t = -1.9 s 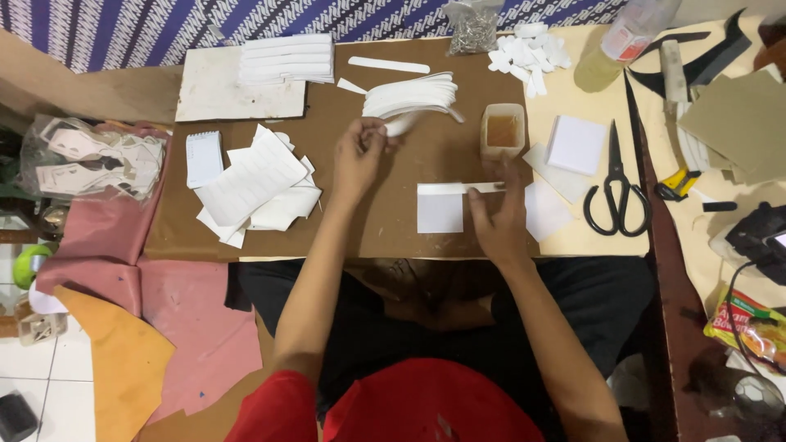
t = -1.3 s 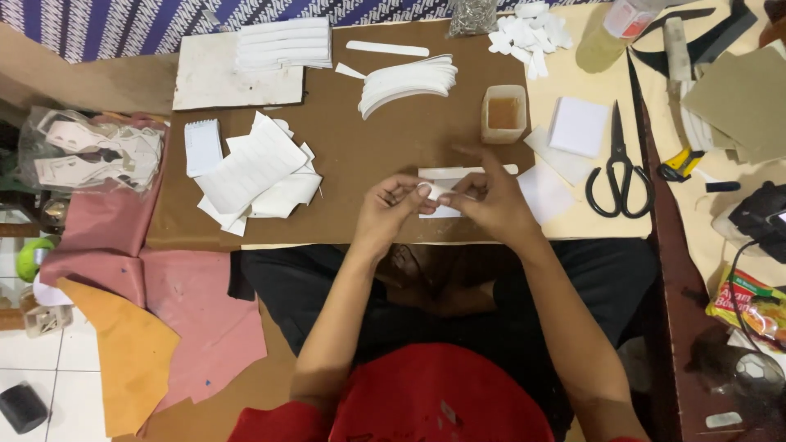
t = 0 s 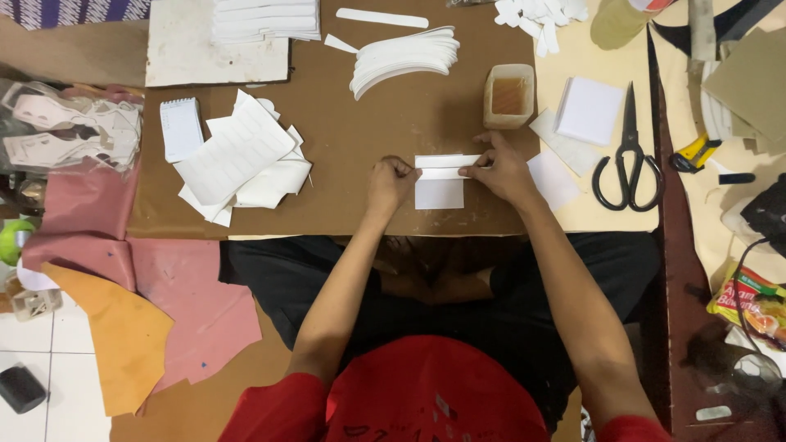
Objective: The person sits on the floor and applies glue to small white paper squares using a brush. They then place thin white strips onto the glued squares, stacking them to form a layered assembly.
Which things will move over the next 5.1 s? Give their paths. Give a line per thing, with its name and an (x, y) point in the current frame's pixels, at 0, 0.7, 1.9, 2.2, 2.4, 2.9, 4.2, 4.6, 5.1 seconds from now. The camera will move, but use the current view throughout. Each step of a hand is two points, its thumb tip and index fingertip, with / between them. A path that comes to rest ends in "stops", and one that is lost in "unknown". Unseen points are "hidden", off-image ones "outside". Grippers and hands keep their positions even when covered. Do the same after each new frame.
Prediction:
thin white strip: hidden hidden hidden hidden hidden hidden hidden (439, 130) (463, 176)
left hand: (416, 175)/(410, 179) (407, 177)/(406, 175) (412, 178)/(405, 176) (411, 178)/(404, 176) (412, 176)/(404, 173) (409, 177)/(402, 173) (360, 95)/(358, 95) (434, 124)/(437, 109) (425, 196)/(426, 202)
right hand: (462, 174)/(475, 144) (464, 173)/(476, 144) (463, 174)/(475, 143) (438, 172)/(465, 113) (422, 176)/(446, 120) (454, 170)/(479, 122) (482, 174)/(494, 152) (439, 155)/(484, 99) (485, 165)/(527, 134)

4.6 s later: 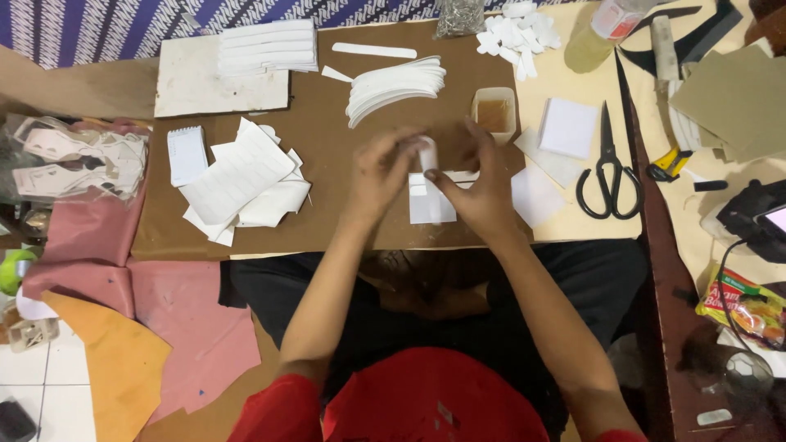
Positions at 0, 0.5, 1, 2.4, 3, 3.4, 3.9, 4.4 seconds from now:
thin white strip: (426, 152) (451, 194) (458, 211) stops
left hand: (421, 147)/(423, 133) (417, 214)/(418, 220) (410, 215)/(406, 213) (403, 213)/(395, 214) stops
right hand: (427, 175)/(466, 123) (471, 182)/(508, 153) (475, 205)/(498, 183) (471, 202)/(493, 184) (470, 204)/(492, 186) (473, 205)/(495, 185) (474, 206)/(502, 182) (418, 203)/(458, 156)

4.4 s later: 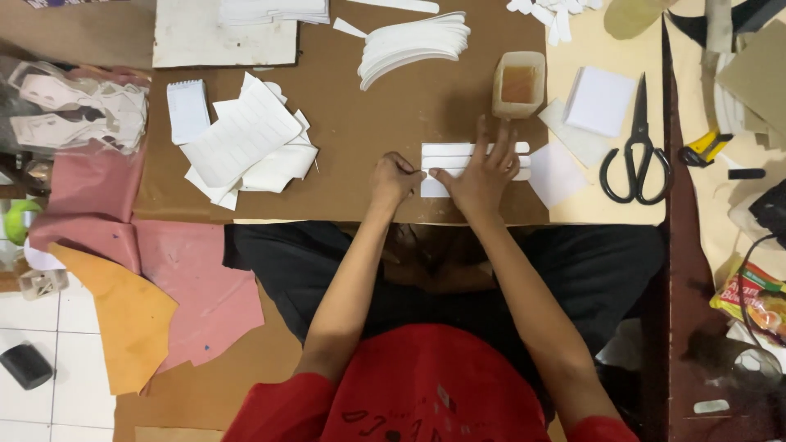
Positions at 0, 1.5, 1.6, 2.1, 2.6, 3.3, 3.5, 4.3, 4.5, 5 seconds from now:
thin white strip: hidden hidden (401, 48) (459, 158) (483, 195) (463, 210) (466, 196) (471, 184) stops
left hand: (416, 177)/(409, 174) (363, 75)/(361, 75) (360, 71)/(356, 61) (428, 154)/(436, 153) (463, 219)/(467, 213) (442, 206)/(440, 205) (436, 195)/(432, 197) (410, 181)/(408, 181) (414, 185)/(409, 182) (417, 185)/(410, 182)
right hand: (434, 169)/(482, 119) (499, 169)/(520, 142) (499, 169)/(519, 143) (456, 162)/(477, 123) (503, 159)/(538, 134) (469, 209)/(474, 166) (468, 196)/(469, 160) (464, 186)/(469, 156) stops

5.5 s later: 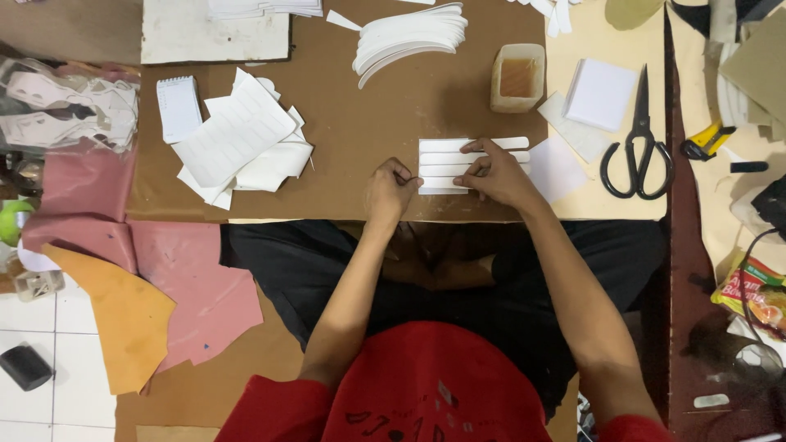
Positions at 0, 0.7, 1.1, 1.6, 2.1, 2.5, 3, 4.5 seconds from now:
white paper square with a strip glued on: (443, 167) (443, 167) (443, 167) (443, 167) (443, 167) (443, 167) (453, 157) (418, 164)
thin white strip: (473, 157) (473, 157) (473, 157) (473, 157) (473, 157) (473, 157) (482, 149) (424, 130)
thin white strip: (472, 169) (472, 169) (472, 169) (472, 169) (472, 169) (472, 169) (482, 163) (411, 131)
thin white strip: (469, 182) (470, 180) (471, 181) (474, 178) (475, 178) (475, 178) (479, 173) (398, 131)
left hand: (419, 184)/(407, 182) (418, 183)/(407, 180) (418, 182)/(406, 180) (419, 180)/(405, 177) (419, 179)/(406, 176) (414, 164)/(412, 172) (439, 152)/(429, 154) (437, 186)/(426, 149)
right hand: (460, 185)/(464, 155) (475, 184)/(481, 156) (471, 183)/(490, 139) (430, 173)/(459, 118) (459, 175)/(494, 121) (463, 174)/(492, 122) (496, 172)/(527, 145) (433, 178)/(443, 141)

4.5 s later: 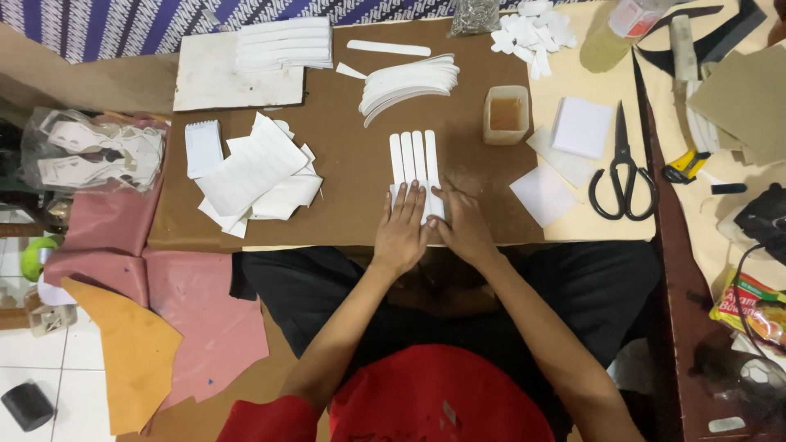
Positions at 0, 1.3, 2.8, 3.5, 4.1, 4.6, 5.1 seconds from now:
white paper square with a strip glued on: (416, 203) (416, 201) (384, 208) stops
thin white strip: (420, 172) (418, 175) (389, 180) stops
thin white strip: (409, 173) (407, 176) (378, 181) stops
thin white strip: (398, 174) (396, 177) (367, 182) stops
white paper square: (543, 194) (543, 194) (543, 194) (545, 190) (541, 180) (459, 199) (457, 199)
left hand: (434, 223)/(423, 190) (402, 204)/(394, 202) (430, 215)/(411, 185) (410, 225)/(411, 202) (450, 213)/(454, 197) (461, 203)/(447, 197) (471, 222)/(465, 183)
right hand: (431, 215)/(439, 182) (433, 215)/(444, 185) (442, 206)/(459, 178) (527, 211)/(540, 184) (551, 210)/(553, 169) (497, 202)/(525, 164) (492, 123)/(510, 104)

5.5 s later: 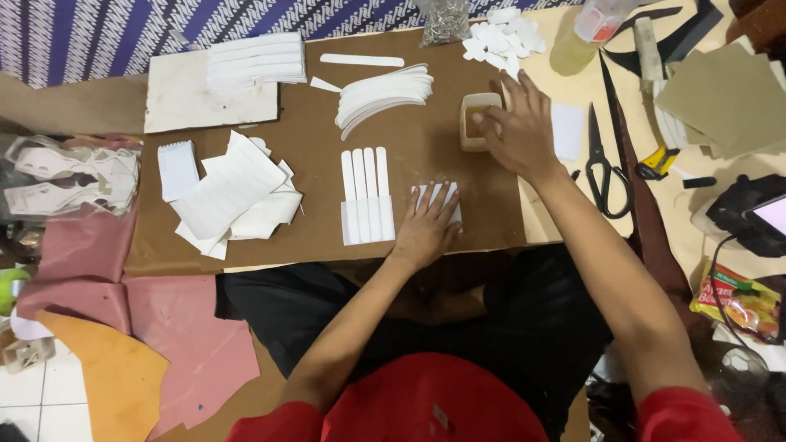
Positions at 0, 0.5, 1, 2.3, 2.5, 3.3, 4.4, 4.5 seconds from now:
left hand: (458, 226)/(455, 190) (452, 216)/(443, 184) (451, 215)/(439, 184) (443, 211)/(438, 185) (437, 209)/(437, 184) stops
right hand: (478, 118)/(484, 110) (489, 144)/(497, 133) (463, 204)/(451, 187) (468, 201)/(451, 191) (469, 207)/(452, 198) (471, 246)/(457, 230) (464, 199)/(452, 184) (467, 211)/(451, 196)

